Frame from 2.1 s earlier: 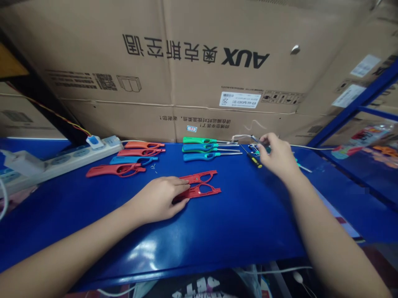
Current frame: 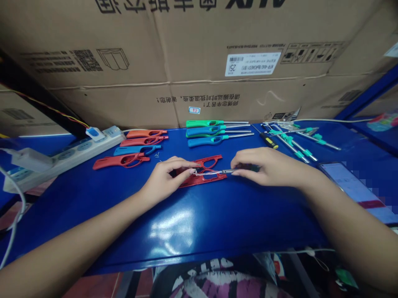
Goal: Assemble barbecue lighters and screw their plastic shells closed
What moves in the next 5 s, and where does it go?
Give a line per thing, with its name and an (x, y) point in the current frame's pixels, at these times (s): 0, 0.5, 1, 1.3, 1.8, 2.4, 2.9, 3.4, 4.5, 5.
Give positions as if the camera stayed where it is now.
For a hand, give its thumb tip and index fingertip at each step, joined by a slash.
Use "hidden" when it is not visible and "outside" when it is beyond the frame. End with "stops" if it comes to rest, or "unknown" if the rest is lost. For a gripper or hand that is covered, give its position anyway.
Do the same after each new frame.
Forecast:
red lighter shell half: (201, 178) (201, 178) (200, 178) (201, 179) (202, 181) (203, 182) (203, 183) (203, 183) (206, 181) (209, 184)
metal nozzle tube with wires and green collar: (231, 171) (230, 175) (228, 174) (229, 174) (232, 177) (229, 179) (230, 180) (230, 180) (231, 179) hidden
left hand: (195, 171)/(199, 166) (196, 177)/(201, 174) (197, 176)/(202, 175) (197, 176)/(202, 174) (199, 179)/(205, 176) (200, 181)/(206, 177) (202, 181)/(206, 177) (203, 181)/(207, 179) (202, 189)/(203, 180) (207, 190)/(211, 180)
right hand: (235, 174)/(233, 173) (232, 175)/(234, 179) (232, 173)/(237, 178) (232, 174)/(236, 177) (223, 180)/(229, 180) (219, 184)/(220, 182) (223, 184)/(221, 184) (223, 185)/(221, 184) (225, 183)/(222, 184) (218, 179)/(223, 186)

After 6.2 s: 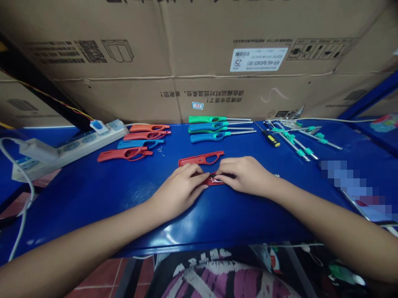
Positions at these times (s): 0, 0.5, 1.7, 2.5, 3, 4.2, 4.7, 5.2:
red lighter shell half: (210, 180) (201, 181) (206, 180) (206, 176) (208, 178) stops
metal nozzle tube with wires and green collar: (249, 177) (242, 172) (234, 178) (234, 175) (235, 174) (231, 176) stops
left hand: (207, 185)/(213, 177) (207, 185)/(211, 175) (206, 176)/(211, 178) (203, 174)/(208, 172) (203, 182)/(212, 178) stops
right hand: (217, 175)/(219, 178) (215, 179)/(214, 174) (223, 182)/(222, 182) (220, 170)/(224, 170) (230, 169)/(225, 167) (242, 176)/(240, 184) (223, 178)/(220, 178) (224, 183)/(228, 180)

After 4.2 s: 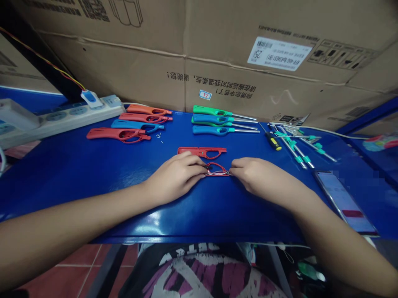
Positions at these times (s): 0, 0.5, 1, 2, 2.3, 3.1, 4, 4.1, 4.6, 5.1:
left hand: (206, 175)/(209, 175) (206, 176)/(211, 175) (205, 176)/(210, 177) (201, 184)/(209, 180) (202, 184)/(209, 180) (203, 179)/(214, 180) stops
right hand: (242, 174)/(238, 182) (223, 174)/(220, 174) (223, 179)/(227, 177) (224, 173)/(230, 175) stops

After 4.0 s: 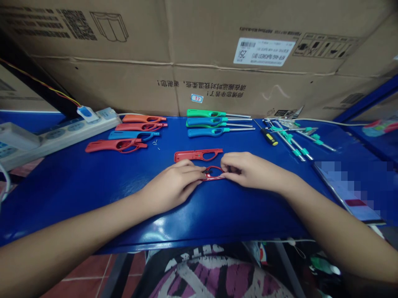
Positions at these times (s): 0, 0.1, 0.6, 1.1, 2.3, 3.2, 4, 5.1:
right hand: (222, 175)/(228, 176) (222, 175)/(228, 175) (221, 176)/(228, 175) (222, 176)/(228, 176) (249, 135)/(246, 131) (284, 133)/(284, 132) (289, 140)/(284, 133) (240, 148)/(235, 150)

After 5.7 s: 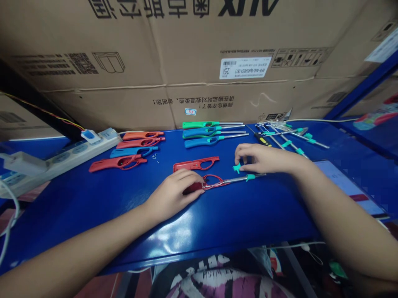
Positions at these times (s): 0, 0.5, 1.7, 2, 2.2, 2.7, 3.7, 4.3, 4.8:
metal nozzle tube with wires and green collar: (244, 178) (244, 178) hidden hidden hidden hidden (227, 173) (228, 175) (232, 174)
green plastic trigger: (237, 168) (220, 172) (207, 181) (206, 182) (207, 183) (210, 184) (207, 185) stops
left hand: (203, 191)/(205, 187) (203, 190)/(205, 182) (204, 190)/(204, 183) (203, 189)/(204, 183) (204, 190)/(204, 183) (204, 191)/(213, 183) (204, 192)/(210, 175) stops
right hand: (242, 169)/(238, 168) (223, 174)/(223, 175) (217, 183)/(215, 188) (218, 183)/(215, 188) (218, 183)/(216, 189) (214, 186)/(217, 185) (216, 185)/(216, 185) (214, 187)/(213, 188) (214, 186)/(213, 188)

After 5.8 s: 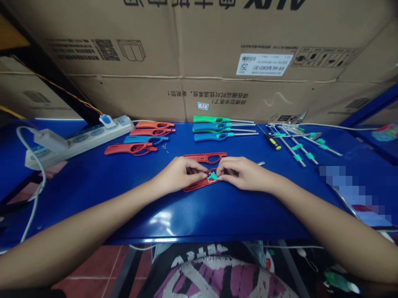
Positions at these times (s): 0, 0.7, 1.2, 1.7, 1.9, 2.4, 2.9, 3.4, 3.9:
red lighter shell half: (201, 182) (209, 176) (210, 176) (210, 176) (210, 176) (210, 176) (211, 176) (201, 177) (201, 177)
metal nozzle tube with wires and green collar: (243, 170) (262, 176) stops
small translucent gas tank: hidden hidden hidden hidden hidden hidden (297, 128) (209, 160) (201, 164)
left hand: (206, 177)/(210, 173) (204, 182)/(212, 176) (204, 180)/(211, 175) (204, 180)/(212, 175) (204, 180)/(212, 175) (204, 180)/(212, 175) (204, 180)/(214, 176) (209, 167)/(217, 162) (204, 162)/(205, 153)
right hand: (219, 178)/(218, 179) (269, 134)/(263, 132) (288, 130)/(285, 126) (289, 136)/(291, 126) (289, 138)/(291, 129) (290, 137)/(291, 131) (289, 126)/(287, 126) (212, 169)/(210, 167) (219, 182)/(214, 178)

